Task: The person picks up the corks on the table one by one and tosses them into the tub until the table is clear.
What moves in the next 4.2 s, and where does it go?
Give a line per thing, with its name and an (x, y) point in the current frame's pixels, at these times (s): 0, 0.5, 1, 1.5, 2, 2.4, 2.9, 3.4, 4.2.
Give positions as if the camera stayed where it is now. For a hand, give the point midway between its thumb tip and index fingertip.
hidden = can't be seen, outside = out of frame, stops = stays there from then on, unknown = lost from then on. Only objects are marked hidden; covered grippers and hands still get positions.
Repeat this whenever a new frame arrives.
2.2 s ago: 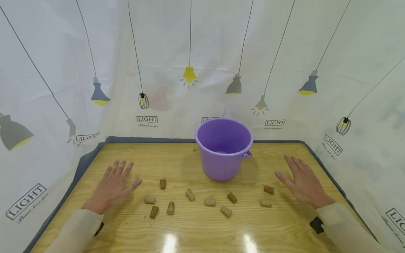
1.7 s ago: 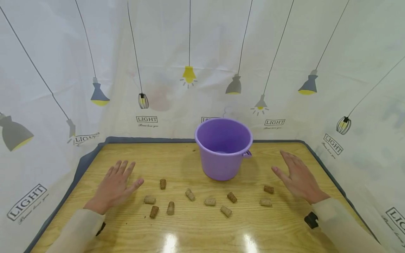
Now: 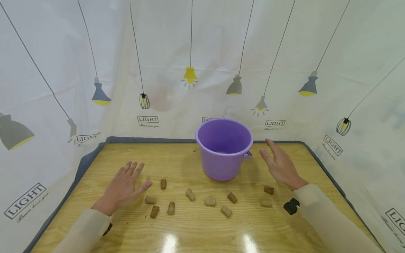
right hand: (261, 143) (256, 138) (252, 134) (249, 131) stops

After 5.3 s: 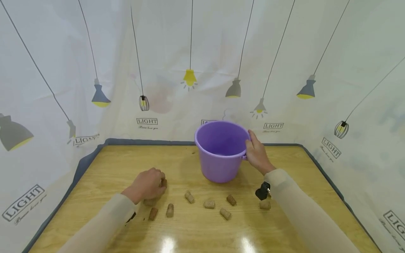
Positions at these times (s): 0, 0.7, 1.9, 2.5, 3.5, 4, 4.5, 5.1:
dark brown cork: (164, 183) (177, 170) (189, 150) (197, 143) (212, 137) (215, 136) (218, 138) hidden
left hand: (167, 183) (179, 174) (191, 153) (199, 147) (213, 141) (216, 141) (220, 142) (220, 138)

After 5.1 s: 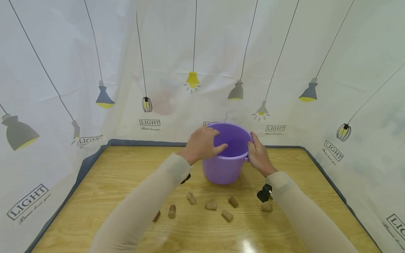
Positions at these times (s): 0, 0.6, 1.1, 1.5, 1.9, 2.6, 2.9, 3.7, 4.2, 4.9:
left hand: (222, 140) (217, 140) (211, 142) (208, 141) (202, 145) (192, 152) (187, 157) (176, 167) (168, 176) (158, 194)

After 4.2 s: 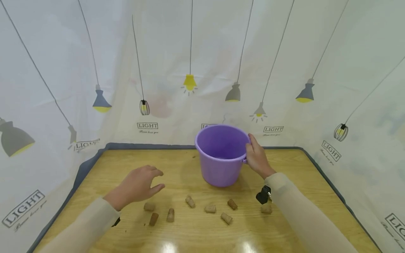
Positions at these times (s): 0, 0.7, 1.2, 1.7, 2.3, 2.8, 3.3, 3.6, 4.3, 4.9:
light tan cork: (149, 207) (149, 207) (149, 207) (149, 207) (151, 206) (151, 205) (153, 201) (158, 195) (168, 185) (174, 178)
left hand: (166, 179) (156, 197) (155, 201) (153, 204) (149, 202) (151, 199) (154, 197) (160, 194) (168, 185) (175, 179)

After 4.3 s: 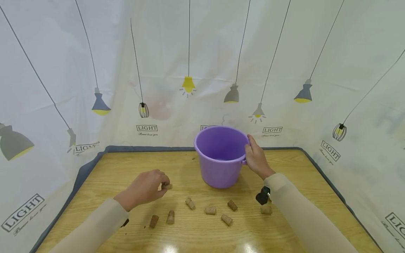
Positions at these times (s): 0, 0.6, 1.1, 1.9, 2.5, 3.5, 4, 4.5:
light tan cork: (167, 186) (174, 179) (181, 170) (192, 160) (200, 151) (211, 146) (216, 145) hidden
left hand: (168, 187) (174, 180) (183, 171) (193, 161) (201, 152) (213, 147) (218, 146) (217, 146)

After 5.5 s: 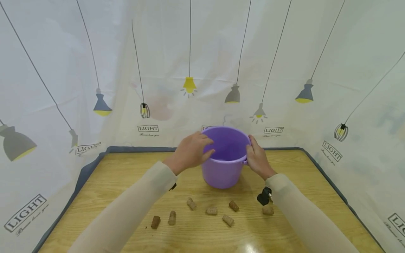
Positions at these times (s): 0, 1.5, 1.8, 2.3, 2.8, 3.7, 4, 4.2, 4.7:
left hand: (214, 147) (196, 160) (192, 163) (184, 169) (176, 180) (164, 208) (160, 211) (159, 214) (157, 219)

